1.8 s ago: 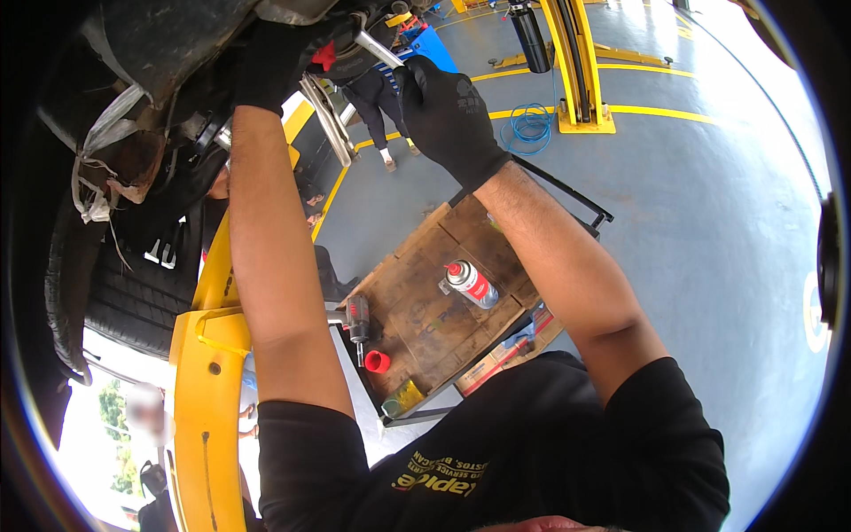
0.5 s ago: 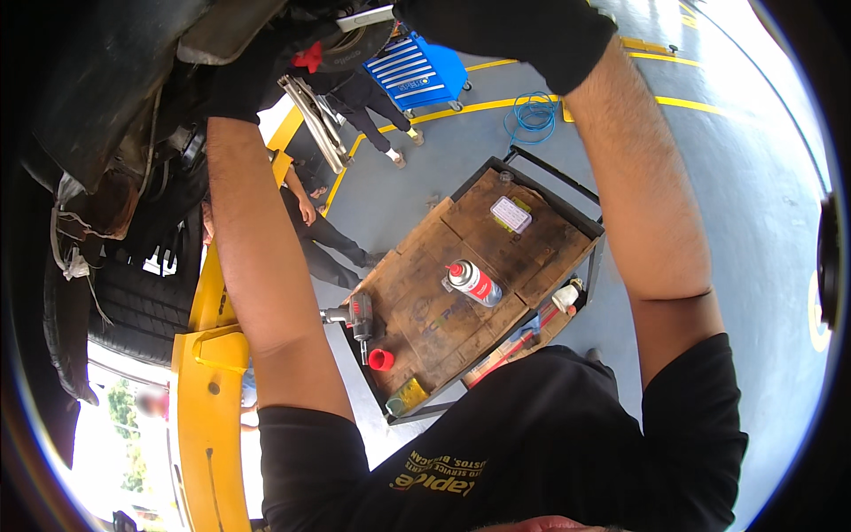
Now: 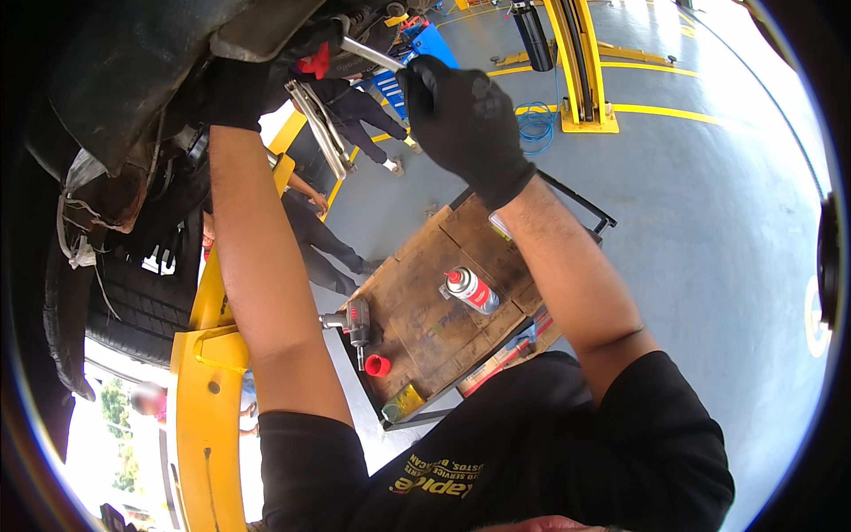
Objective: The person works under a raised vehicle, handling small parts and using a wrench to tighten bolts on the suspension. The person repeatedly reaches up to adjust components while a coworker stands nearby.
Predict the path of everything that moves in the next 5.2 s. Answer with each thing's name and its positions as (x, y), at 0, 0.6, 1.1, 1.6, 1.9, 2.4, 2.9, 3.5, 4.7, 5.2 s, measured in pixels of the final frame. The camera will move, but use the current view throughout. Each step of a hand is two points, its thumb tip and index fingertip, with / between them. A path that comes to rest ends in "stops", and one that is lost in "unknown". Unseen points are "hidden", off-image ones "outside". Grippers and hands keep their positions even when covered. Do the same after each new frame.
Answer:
silver combination wrench: (390, 63) (381, 76) (364, 17) (378, 39) (385, 51) (395, 70) (379, 41) (354, 78) (385, 55) (376, 40)
left hand: (312, 30)/(324, 25) (328, 24)/(338, 11) (322, 27)/(332, 9) (311, 38)/(320, 19) (310, 37)/(316, 17) (324, 31)/(326, 11) (315, 41)/(319, 15) (315, 28)/(319, 2) (324, 31)/outside (311, 39)/(309, 4)
right hand: (409, 80)/(419, 85) (382, 94)/(384, 93) (424, 1)/outside (386, 75)/(390, 80) (419, 9)/(428, 7) (404, 90)/(407, 93) (417, 21)/outside (350, 96)/(347, 97) (399, 63)/(405, 62) (413, 26)/(422, 27)

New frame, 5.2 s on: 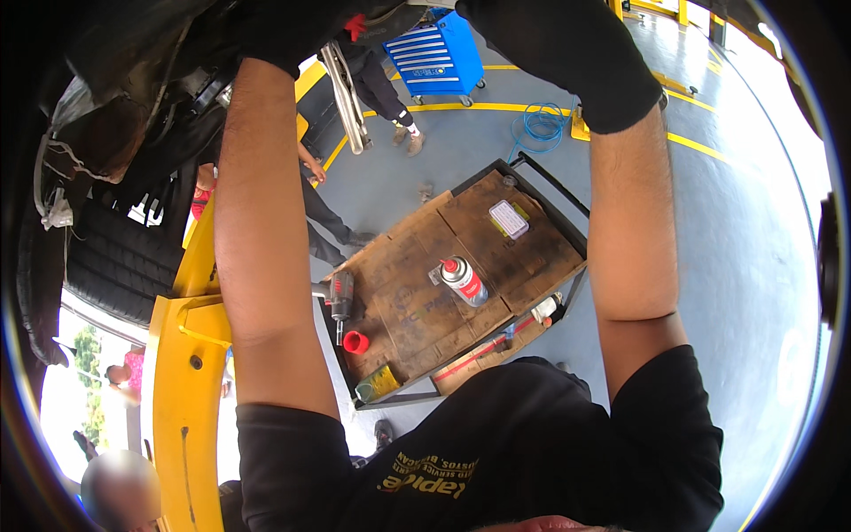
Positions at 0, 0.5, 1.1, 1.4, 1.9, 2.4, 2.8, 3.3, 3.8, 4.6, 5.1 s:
silver combination wrench: (444, 3) (408, 58) outside outside (454, 24) (441, 37) (432, 48) outside (433, 36) (428, 45) (426, 50)
right hand: (488, 0)/(497, 3) (408, 75)/(397, 91) outside (481, 5)/outside (471, 36)/(475, 40) outside (439, 70)/(436, 71) outside (438, 59)/(435, 39) outside (437, 75)/(431, 61)

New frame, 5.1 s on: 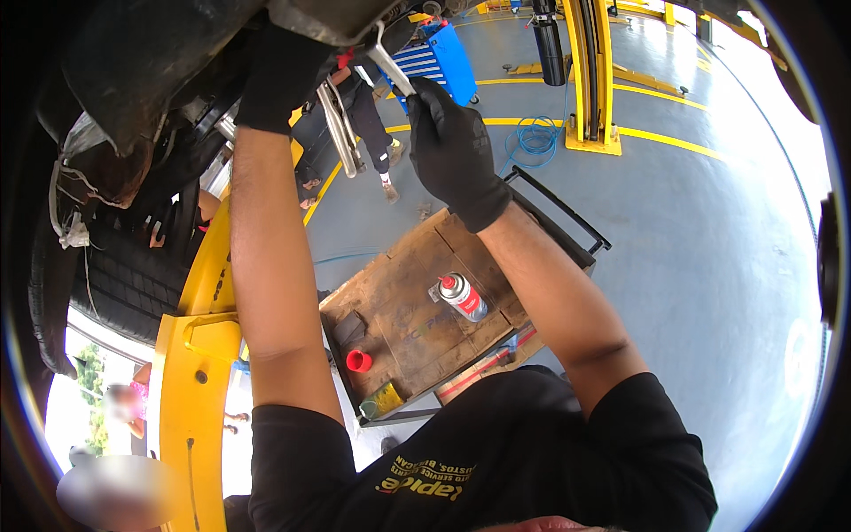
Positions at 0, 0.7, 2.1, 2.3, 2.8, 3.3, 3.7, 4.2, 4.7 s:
silver combination wrench: (402, 81) hidden (440, 22) (407, 60) (438, 26) (405, 66) (439, 29) (403, 67) (435, 28)
left hand: (347, 24)/(357, 10) (346, 11)/outside (378, 21)/(366, 3) (364, 15)/outside (359, 28)/(351, 11) (363, 20)/(363, 1) (360, 25)/(363, 5) (353, 24)/(361, 8) (347, 30)/(356, 19)
right hand: (414, 104)/(408, 91) outside (469, 29)/(473, 20) (409, 85)/(405, 89) (474, 36)/(472, 25) (406, 92)/(401, 91) (475, 35)/(467, 19) (408, 89)/(401, 84) (471, 32)/(473, 26)

